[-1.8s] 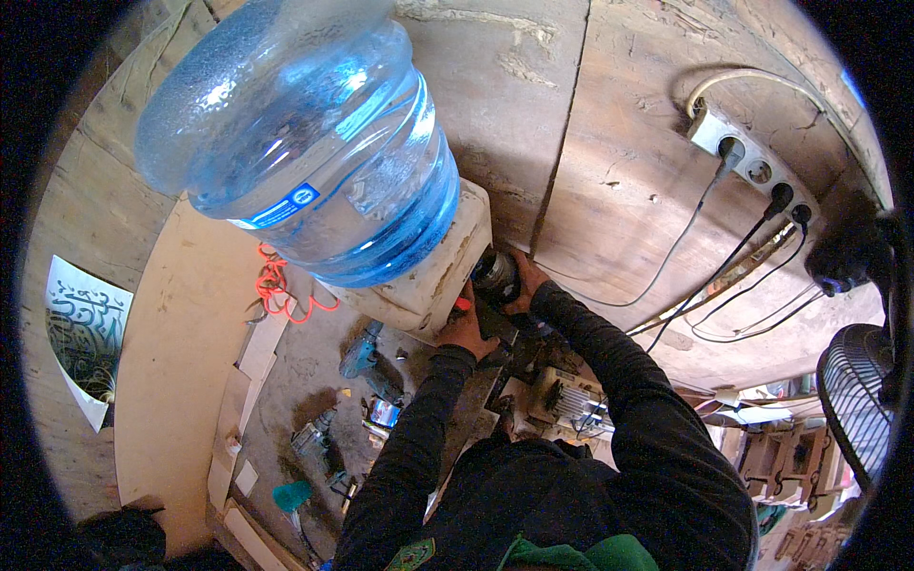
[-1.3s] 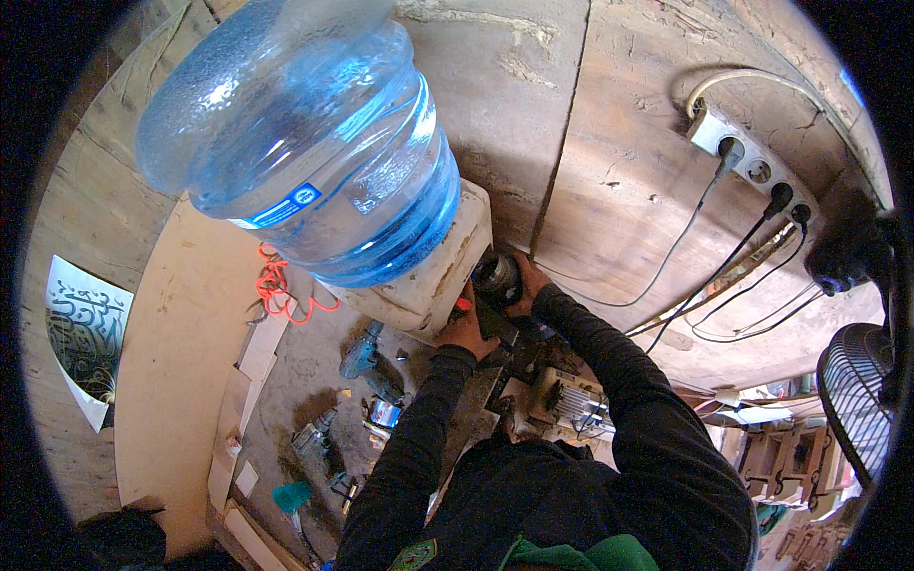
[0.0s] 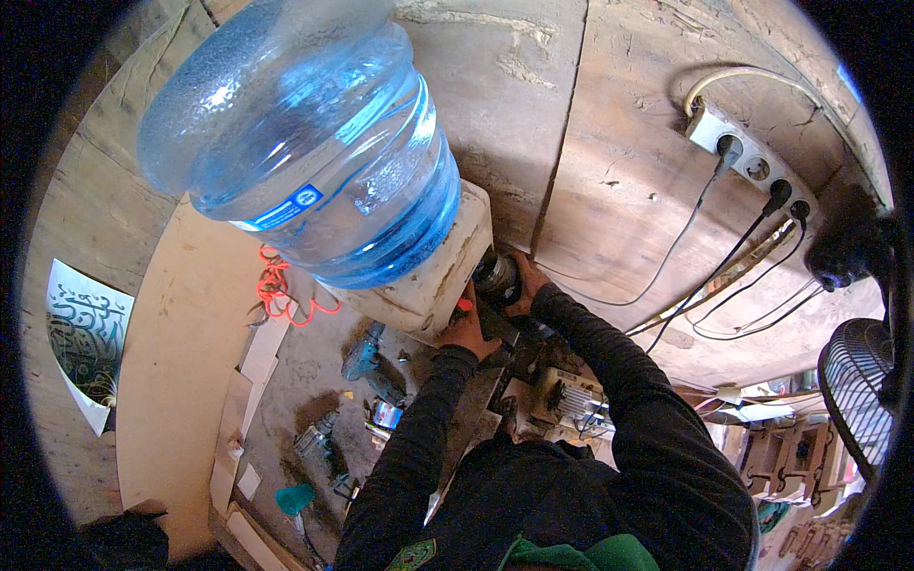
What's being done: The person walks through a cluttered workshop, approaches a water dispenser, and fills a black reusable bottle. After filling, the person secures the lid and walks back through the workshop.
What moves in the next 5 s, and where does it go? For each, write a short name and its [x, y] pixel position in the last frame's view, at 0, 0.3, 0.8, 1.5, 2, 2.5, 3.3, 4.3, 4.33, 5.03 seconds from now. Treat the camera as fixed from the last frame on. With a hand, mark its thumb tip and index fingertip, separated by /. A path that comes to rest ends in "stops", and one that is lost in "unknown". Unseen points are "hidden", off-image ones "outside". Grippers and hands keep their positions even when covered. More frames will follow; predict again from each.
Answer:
black reusable bottle: [498, 278] [498, 278] [498, 278] [499, 279] [500, 281] [499, 280] [499, 280] [500, 281] [500, 281] [538, 306]
left hand: [495, 342]/[465, 280] [496, 343]/[466, 282] [499, 346]/[465, 284] [499, 347]/[464, 285] [495, 342]/[465, 280] [498, 346]/[463, 285] [501, 347]/[462, 285] [501, 345]/[468, 287] [501, 346]/[471, 288] [510, 353]/[476, 310]
right hand: [506, 314]/[510, 249] [506, 315]/[512, 247] [503, 312]/[508, 251] [506, 315]/[512, 248] [508, 318]/[515, 253] [505, 312]/[510, 254] [506, 314]/[512, 252] [506, 313]/[511, 255] [506, 313]/[511, 255] [525, 344]/[553, 277]

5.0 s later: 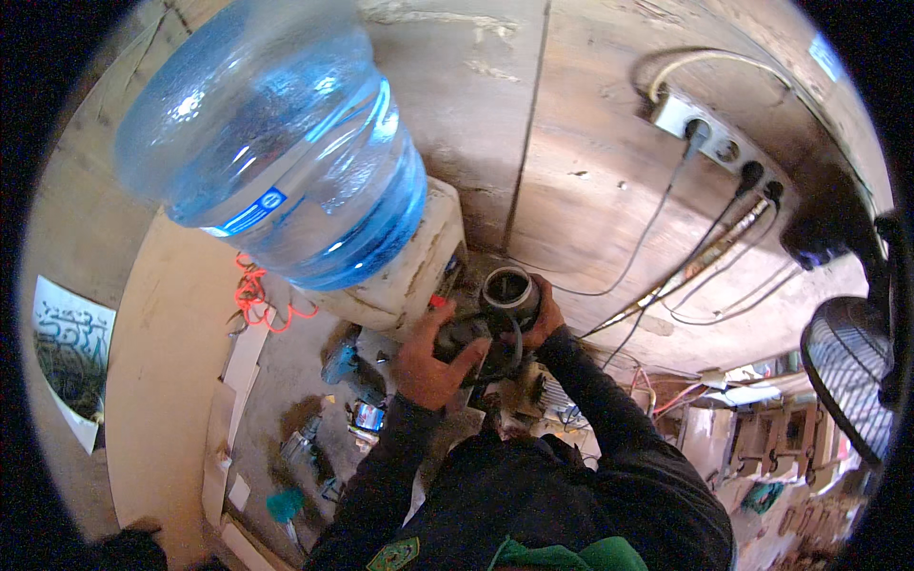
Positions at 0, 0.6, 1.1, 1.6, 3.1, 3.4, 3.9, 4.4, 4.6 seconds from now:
black reusable bottle: [511, 300] [607, 431] [673, 531] outside outside outside hidden hidden hidden
black bottle lid: [464, 343] [637, 424] [717, 540] outside hidden hidden hidden hidden hidden
left hand: [484, 346]/[448, 306] [642, 446]/[672, 389] [726, 548]/[749, 511] outside unknown
right hand: [500, 338]/[525, 270] [574, 458]/[634, 392] [647, 539]/[709, 515] outside outside unknown

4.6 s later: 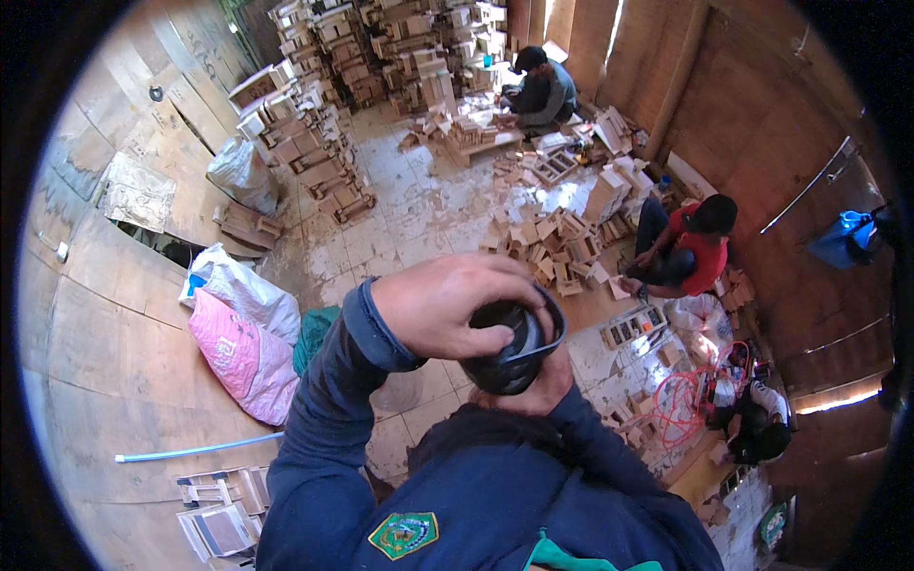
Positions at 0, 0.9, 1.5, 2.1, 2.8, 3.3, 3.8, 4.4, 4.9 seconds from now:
black reusable bottle: [506, 364] [428, 156] [331, 130] [237, 174] [205, 140] [202, 130] [213, 104] [238, 80] [246, 68]
black bottle lid: [500, 323] [402, 110] [298, 101] [212, 158] [190, 125] [187, 112] [200, 92] [230, 67] [239, 52]
left hand: [512, 346]/[536, 299] [428, 121]/[400, 92] [306, 104]/[300, 88] [215, 159]/[211, 154] [187, 131]/[191, 122] [189, 112]/[196, 104] [201, 90]/[200, 91] [230, 66]/[234, 62] [238, 52]/[244, 47]
right hand: [487, 390]/[520, 297] [422, 186]/[412, 128] [332, 146]/[331, 107] [245, 184]/[231, 161] [207, 148]/[202, 134] [198, 137]/[201, 126] [206, 112]/[219, 94] [234, 85]/[246, 70] [247, 69]/[249, 62]

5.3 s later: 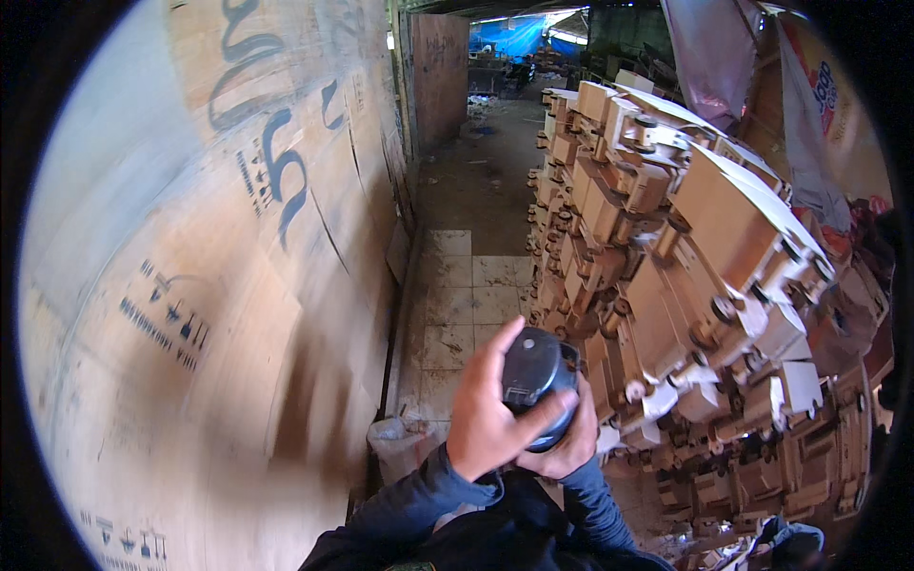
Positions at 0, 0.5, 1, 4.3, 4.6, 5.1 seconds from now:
black reusable bottle: [540, 407] [500, 223] [489, 152] [287, 167] [235, 199] [176, 230]
black bottle lid: [531, 364] [498, 179] [494, 144] [277, 172] [226, 205] [169, 234]
left hand: [574, 405]/[511, 315] [508, 199]/[506, 161] [473, 156]/[463, 121] [288, 164]/[288, 169] [240, 192]/[235, 204] [184, 222]/[174, 237]
right hand: [513, 438]/[570, 370] [490, 248]/[495, 207] [480, 163]/[499, 145] unknown

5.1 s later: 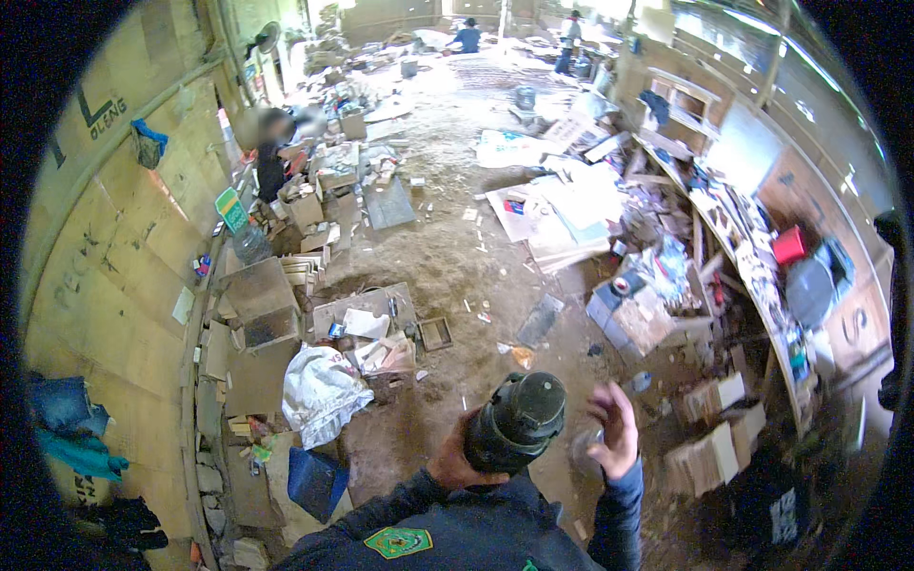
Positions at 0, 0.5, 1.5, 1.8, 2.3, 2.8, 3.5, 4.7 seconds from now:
black reusable bottle: [506, 433] [501, 211] [409, 114] [407, 101] [404, 79] [384, 76] [359, 73] [304, 85]
black bottle lid: [534, 403] [514, 195] [399, 107] [402, 96] [399, 77] [374, 75] [350, 73] [295, 85]
left hand: [505, 478]/[487, 405] [506, 240]/[497, 220] [426, 114]/[402, 115] [420, 101]/[399, 103] [415, 78]/[397, 82] [393, 73]/[378, 79] [368, 69]/[355, 75] [312, 81]/[300, 88]
right hand: [584, 455]/[608, 397] [509, 210]/[507, 169] [455, 88]/[450, 80] [523, 156]/[527, 152] [492, 131]/[496, 134] [450, 73]/[450, 70] [424, 92]/[425, 94] [375, 71]/[376, 71]

